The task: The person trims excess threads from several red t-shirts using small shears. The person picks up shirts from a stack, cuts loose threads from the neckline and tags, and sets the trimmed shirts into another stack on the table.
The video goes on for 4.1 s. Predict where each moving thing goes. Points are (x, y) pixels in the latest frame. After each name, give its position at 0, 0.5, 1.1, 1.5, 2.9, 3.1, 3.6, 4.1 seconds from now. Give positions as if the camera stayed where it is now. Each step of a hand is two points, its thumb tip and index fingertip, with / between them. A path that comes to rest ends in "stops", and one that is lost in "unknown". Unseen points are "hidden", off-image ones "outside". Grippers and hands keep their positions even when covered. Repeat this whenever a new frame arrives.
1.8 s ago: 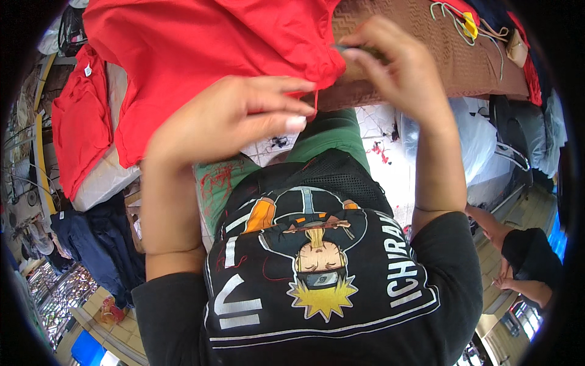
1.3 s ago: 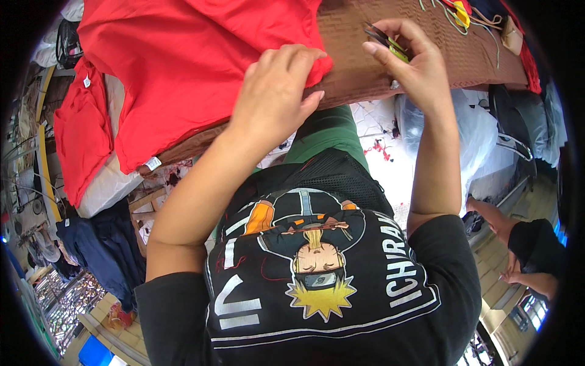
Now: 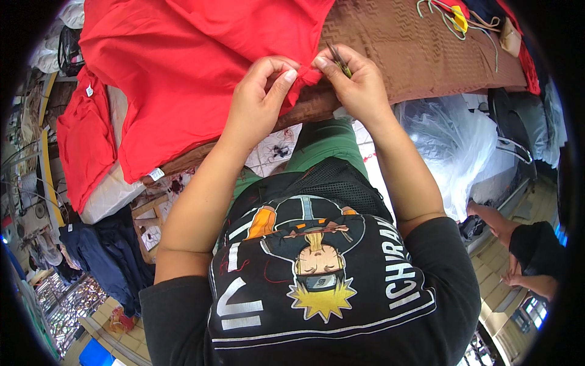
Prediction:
red t-shirt: (201, 69) (203, 67) (204, 64) (203, 65) (205, 71) (205, 71) (254, 104) (204, 50)
small thread shears: (340, 61) (350, 70) (352, 72) (337, 72) (347, 77) (342, 79) (402, 56) (347, 66)
left hand: (288, 70)/(291, 70) (309, 92)/(301, 62) (305, 81)/(302, 61) (320, 77)/(321, 67) (327, 69)/(314, 72) (327, 68)/(315, 71) (290, 63)/(289, 61) (309, 63)/(322, 55)
right hand: (315, 62)/(316, 62) (324, 68)/(321, 69) (327, 71)/(325, 61) (333, 78)/(327, 61) (342, 85)/(342, 73) (339, 87)/(339, 75) (386, 55)/(388, 50) (324, 73)/(327, 88)

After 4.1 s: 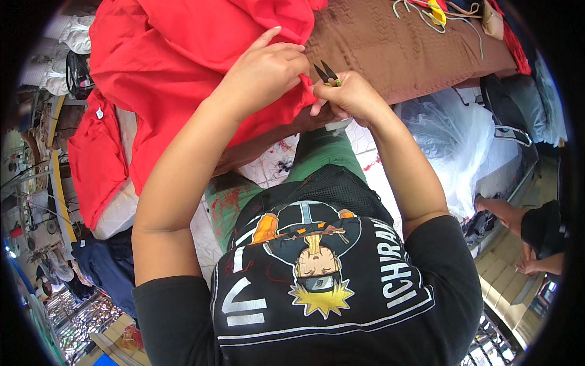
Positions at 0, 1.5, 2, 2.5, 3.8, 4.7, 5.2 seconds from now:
red t-shirt: (201, 73) (219, 64) (212, 3) (174, 8) (249, 86) (248, 86) (226, 84)
small thread shears: (329, 76) outside hidden hidden (445, 48) (354, 36) (314, 78)
left hand: (294, 77)/(304, 68) outside outside unknown
right hand: (309, 85)/(314, 98) outside unknown

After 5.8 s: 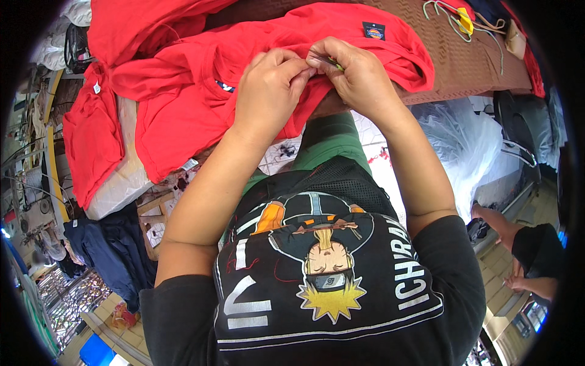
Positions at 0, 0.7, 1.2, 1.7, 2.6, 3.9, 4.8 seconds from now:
red t-shirt: (233, 66) (231, 65) (277, 57) (245, 63) (241, 63) (265, 61) (274, 41)
small thread shears: (329, 62) (335, 75) (352, 71) (341, 89) (339, 84) (356, 78) (340, 95)
left hand: (308, 73)/(307, 65) (300, 67)/(297, 71) (278, 82)/(268, 75) (296, 92)/(297, 74) (301, 81)/(299, 75) (287, 108)/(291, 105) (306, 74)/(306, 69)
right hand: (313, 63)/(314, 51) (331, 81)/(335, 71) (340, 79)/(344, 67) (325, 91)/(319, 76) (318, 89)/(320, 79) (340, 89)/(348, 73) (316, 99)/(319, 87)

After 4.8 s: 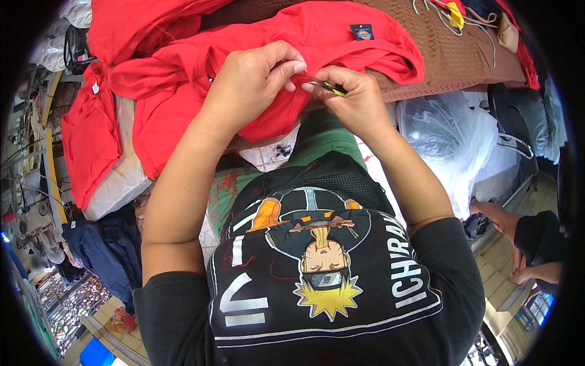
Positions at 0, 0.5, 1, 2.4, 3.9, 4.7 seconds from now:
red t-shirt: (265, 37) (258, 38) (252, 41) (245, 50) (245, 61) (271, 60)
small thread shears: (331, 88) (345, 69) (338, 73) (345, 43) (357, 65) (348, 59)
left hand: (297, 67)/(296, 62) (298, 63)/(296, 62) (301, 69)/(300, 64) (277, 74)/(287, 64) (263, 140)/(259, 117) (258, 59)/(250, 51)
right hand: (308, 92)/(309, 80) (329, 78)/(337, 66) (326, 81)/(336, 72) (320, 52)/(311, 43) (346, 77)/(360, 58) (325, 66)/(327, 63)

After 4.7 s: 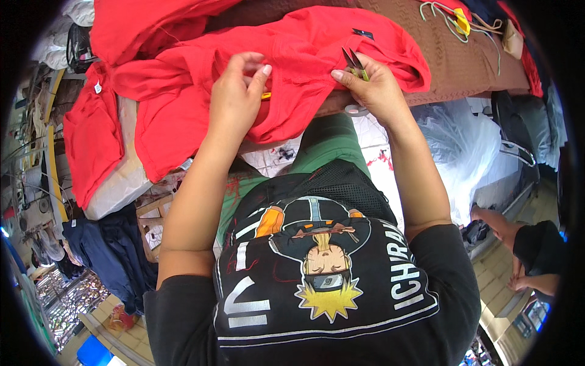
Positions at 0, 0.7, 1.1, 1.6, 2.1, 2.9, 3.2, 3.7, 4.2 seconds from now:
red t-shirt: (279, 64) (253, 56) (254, 56) (254, 57) (269, 50) (256, 57) (256, 55) (254, 54) (250, 55)
small thread shears: (356, 66) (353, 76) (353, 76) (358, 81) (363, 82) (341, 82) (337, 84) (327, 84) (326, 80)
left hand: (266, 63)/(258, 54) (301, 84)/(306, 75) (302, 83)/(304, 78) (307, 78)/(308, 76) (290, 91)/(295, 103) (298, 85)/(299, 75) (294, 76)/(295, 72) (295, 71)/(293, 72) (297, 69)/(293, 71)
right hand: (334, 72)/(335, 69) (332, 80)/(333, 68) (332, 81)/(332, 68) (340, 84)/(353, 74) (345, 85)/(356, 75) (334, 82)/(331, 75) (330, 88)/(329, 80) (321, 86)/(322, 78) (322, 86)/(322, 77)

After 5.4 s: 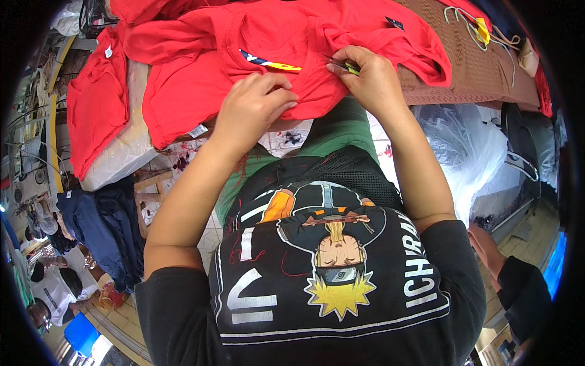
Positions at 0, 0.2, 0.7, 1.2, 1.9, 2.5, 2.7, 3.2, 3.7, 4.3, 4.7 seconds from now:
red t-shirt: (261, 50) (262, 52) (265, 37) (275, 33) (278, 28) (279, 26) (280, 26) (280, 44) (280, 44) (280, 44) (267, 39)
small thread shears: (345, 65) (351, 67) (368, 62) (376, 50) (388, 36) (364, 71) (364, 71) (421, 44) (417, 45) (420, 49) (449, 66)
left hand: (289, 108)/(291, 97) (224, 147)/(220, 140) (321, 61)/(323, 48) (325, 64)/(326, 41) (335, 68)/(330, 64) (334, 56)/(332, 59) (334, 57)/(332, 59) (286, 119)/(275, 111) outside outside (332, 117)/(348, 88)
right hand: (333, 68)/(337, 58) (336, 67)/(340, 60) (346, 59)/(344, 56) (351, 48)/(349, 47) (371, 33)/(368, 29) (357, 73)/(359, 69) (356, 72)/(358, 67) (416, 51)/(411, 41) (410, 45)/(407, 36) (420, 55)/(416, 44) (436, 67)/(433, 57)

